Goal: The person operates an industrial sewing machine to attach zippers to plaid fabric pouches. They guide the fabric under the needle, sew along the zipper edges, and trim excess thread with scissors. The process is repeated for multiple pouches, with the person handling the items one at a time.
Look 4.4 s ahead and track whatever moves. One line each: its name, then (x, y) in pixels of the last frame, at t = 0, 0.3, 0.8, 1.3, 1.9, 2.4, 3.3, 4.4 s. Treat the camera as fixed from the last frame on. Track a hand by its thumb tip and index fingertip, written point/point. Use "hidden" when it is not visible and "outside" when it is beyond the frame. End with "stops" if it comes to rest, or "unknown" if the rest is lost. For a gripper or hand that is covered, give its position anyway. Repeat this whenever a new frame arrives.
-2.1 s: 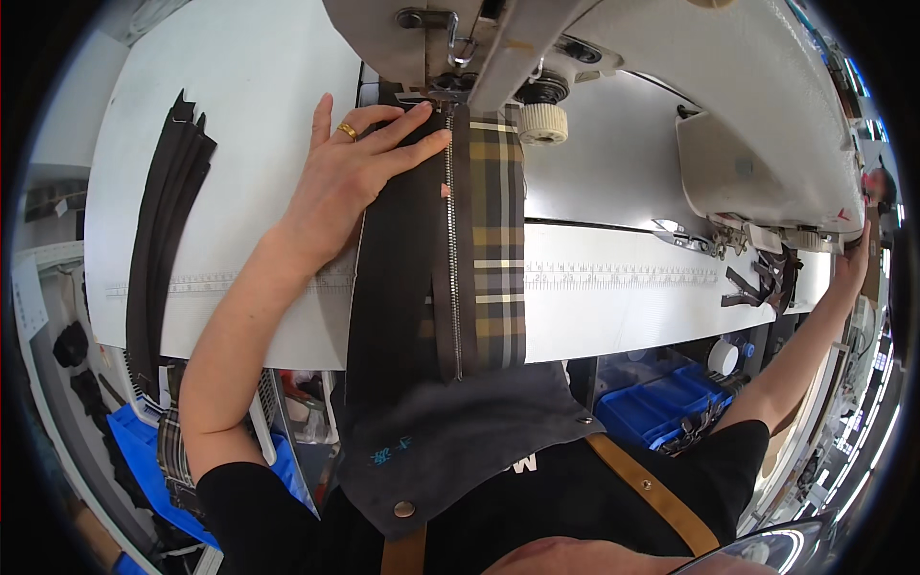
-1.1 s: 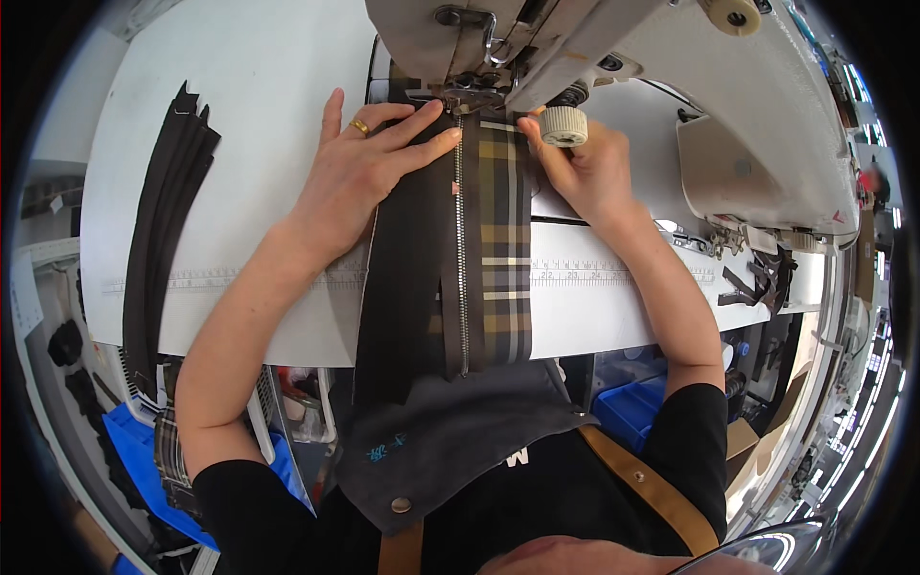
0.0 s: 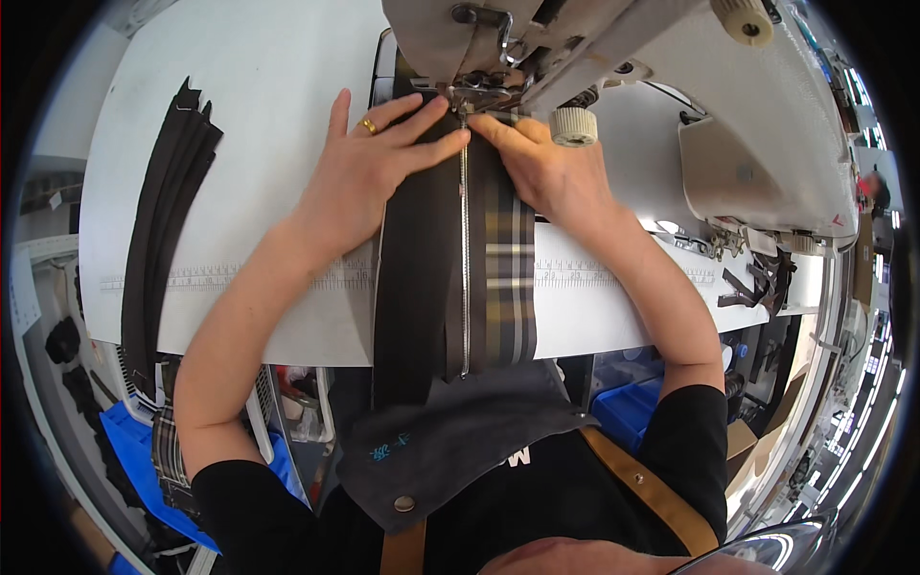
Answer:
plaid fabric pouch with zipper: (486, 244) (486, 238) (491, 254) (494, 258) (494, 275) (492, 273) (491, 245) (487, 221)
black fabric strip: (413, 259) (415, 274) (419, 261) (424, 274) (425, 286) (425, 287) (429, 240) (424, 244)
left hand: (397, 167)/(459, 135) (399, 232)/(447, 206) (424, 355)/(431, 311) (432, 359)/(442, 330) (414, 363)/(441, 330) (424, 370)/(440, 331) (406, 302)/(431, 266) (435, 199)/(453, 140)
right hand: (504, 151)/(483, 132) (530, 198)/(532, 188) (494, 366)/(468, 351) (485, 373)/(462, 352) (471, 389)/(473, 387) (470, 391)/(466, 384) (488, 364)/(463, 340) (474, 361)/(460, 313)

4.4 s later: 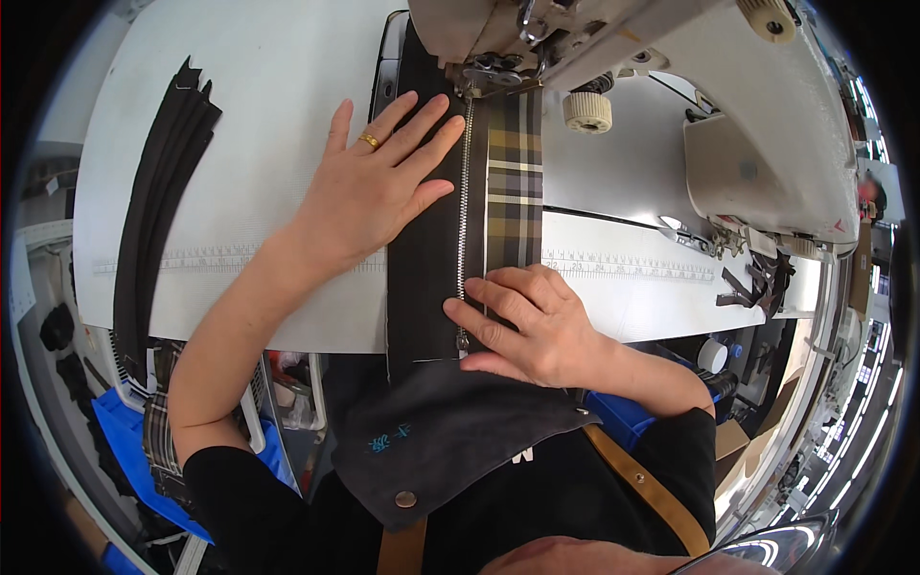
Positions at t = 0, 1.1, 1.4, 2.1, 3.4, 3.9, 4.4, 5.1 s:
plaid fabric pouch with zipper: (489, 208) (454, 228) (453, 215) (459, 194) (458, 188) (451, 196) (451, 195) (418, 135)
black fabric strip: (424, 230) (423, 81) (422, 80) (417, 54) (421, 57) (420, 60) hidden hidden
left hand: (436, 185)/(456, 126) (440, 167)/(458, 120) (430, 165)/(452, 132) (434, 128)/(456, 108) (430, 123)/(454, 107) (437, 120)/(444, 109) (443, 107)/(443, 93) (435, 96)/(441, 94)
right hand: (472, 351)/(458, 302) (484, 186)/(465, 147) (497, 185)/(469, 151) (495, 153)/(468, 124) (523, 91)/(503, 97) (470, 132)/(477, 113) (462, 116)/(479, 108) (414, 194)/(429, 180)

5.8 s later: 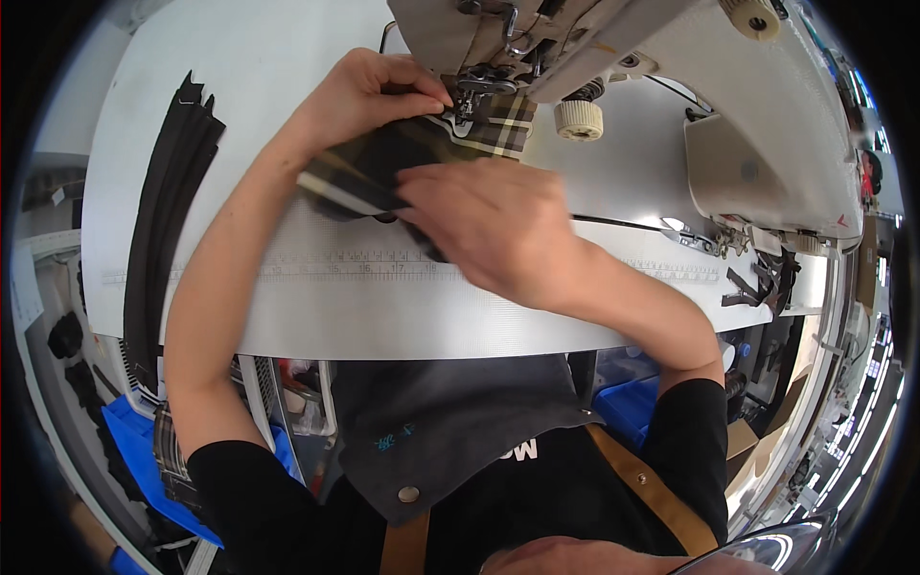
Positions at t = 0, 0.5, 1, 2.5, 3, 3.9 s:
plaid fabric pouch with zipper: (410, 155) (450, 181) (406, 141) (455, 196) stops
left hand: (435, 104)/(443, 98) (439, 111)/(441, 103) (437, 99)/(440, 94) (439, 109)/(445, 104) (442, 125)/(449, 119) (426, 132)/(451, 120)
right hand: (426, 217)/(430, 199) (490, 246)/(487, 227) (437, 167)/(437, 139) (516, 115)/(499, 100) (507, 134)/(481, 117) (512, 150)/(472, 128)

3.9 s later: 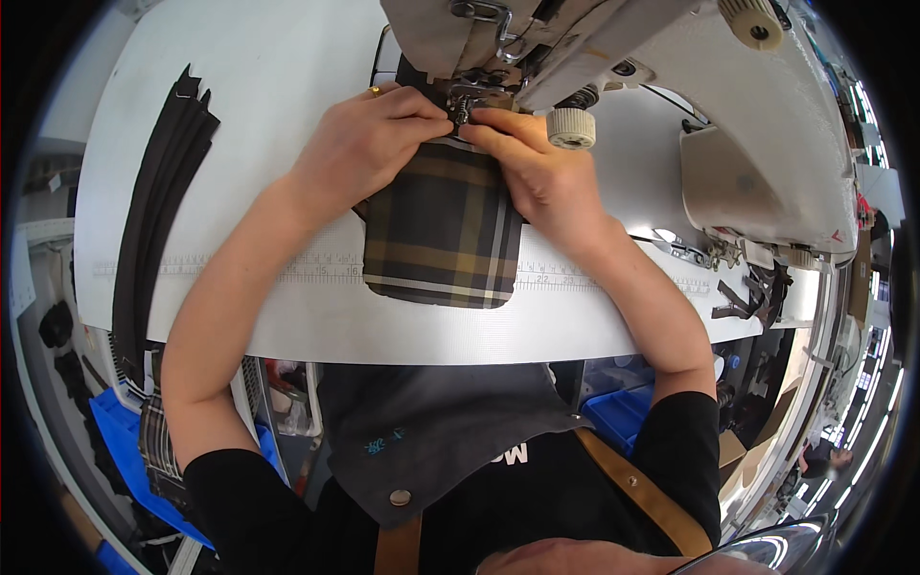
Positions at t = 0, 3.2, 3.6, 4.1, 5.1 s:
plaid fabric pouch with zipper: (443, 206) (444, 182) (446, 181) (455, 177) (416, 221)
black fabric strip: (413, 73) hidden hidden hidden (463, 243)
left hand: (419, 136)/(444, 125) (414, 110)/(439, 110) (409, 117)/(435, 110) (453, 15)/(437, 4) (417, 375)/(458, 317)
right hand: (505, 156)/(464, 134) (853, 244)/(845, 226) (799, 284)/(793, 254) (572, 133)/(571, 127) (493, 137)/(512, 92)

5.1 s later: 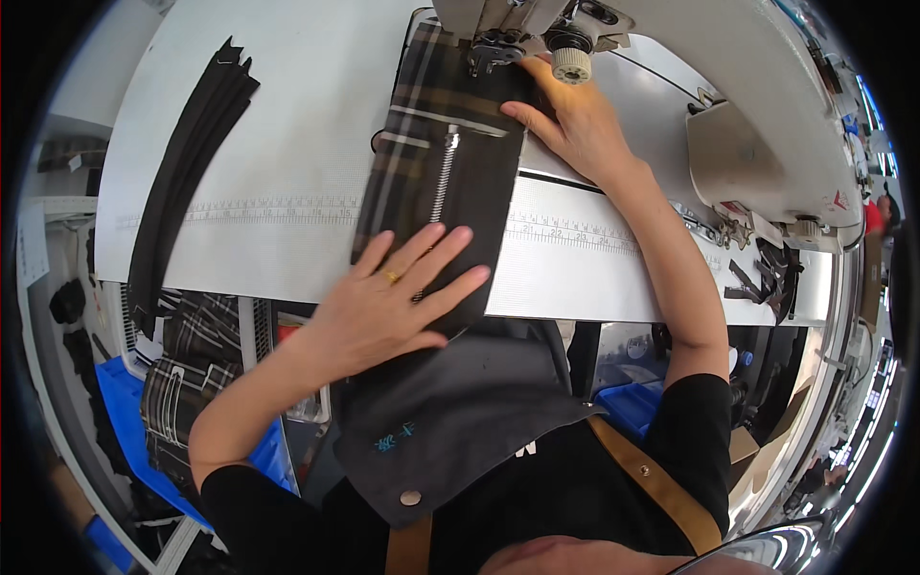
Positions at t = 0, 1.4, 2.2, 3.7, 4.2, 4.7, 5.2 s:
plaid fabric pouch with zipper: (438, 180) (452, 183) (447, 197) (447, 205) (451, 163) (445, 182) (445, 182)
black fabric strip: (482, 201) (517, 210) (514, 223) (517, 231) (519, 220) (516, 229) (515, 227)
black fabric strip: hidden hidden hidden hidden (169, 188) (312, 238) (342, 255)
left hand: (431, 336)/(475, 271) (460, 82)/(461, 63) (459, 146)/(468, 111) (461, 134)/(466, 114) (195, 126)/(193, 127) (316, 283)/(324, 248) (318, 246)/(362, 211)
right hand: (511, 109)/(528, 71) (513, 132)/(503, 120) (507, 145)/(492, 123) (492, 149)/(486, 118) (499, 146)/(488, 117) (485, 151)/(484, 121) (484, 155)/(483, 123)

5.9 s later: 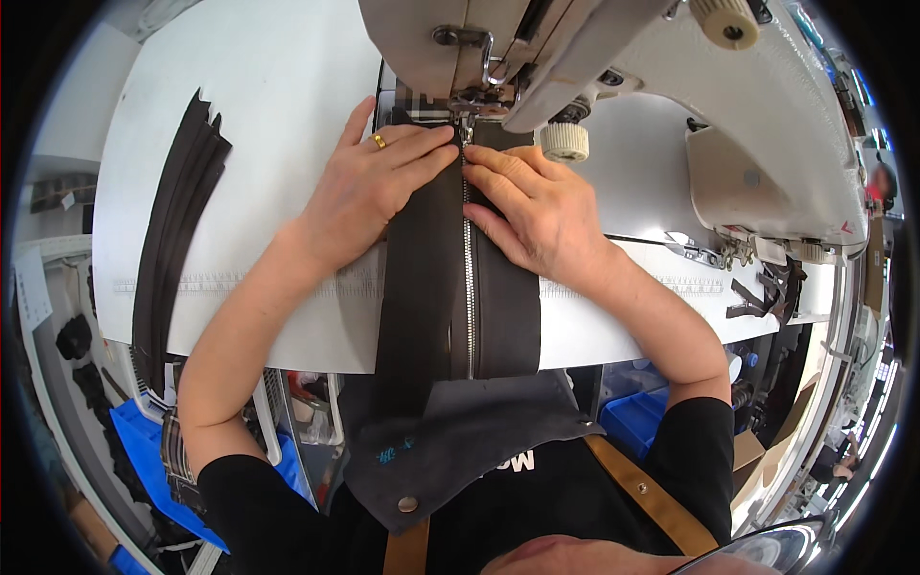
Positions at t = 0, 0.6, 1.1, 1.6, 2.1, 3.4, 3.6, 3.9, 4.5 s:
black fabric strip: (509, 273) (508, 268) (511, 250) (509, 248) (508, 254) (492, 258) (493, 259) (499, 257) (504, 263)
left hand: (415, 177)/(446, 149) (413, 181)/(449, 157) (416, 188)/(461, 158) (415, 188)/(458, 158) (416, 195)/(458, 156) (395, 181)/(450, 146) (398, 180)/(452, 145) (394, 171)/(456, 146) (407, 181)/(458, 145)
right hand: (472, 209)/(474, 172) (472, 215)/(474, 176) (508, 157)/(479, 127) (499, 161)/(504, 134) (474, 207)/(493, 136) (884, 273)/(885, 252) (580, 175)/(569, 123) (488, 138)/(495, 129) (487, 127)/(484, 129)

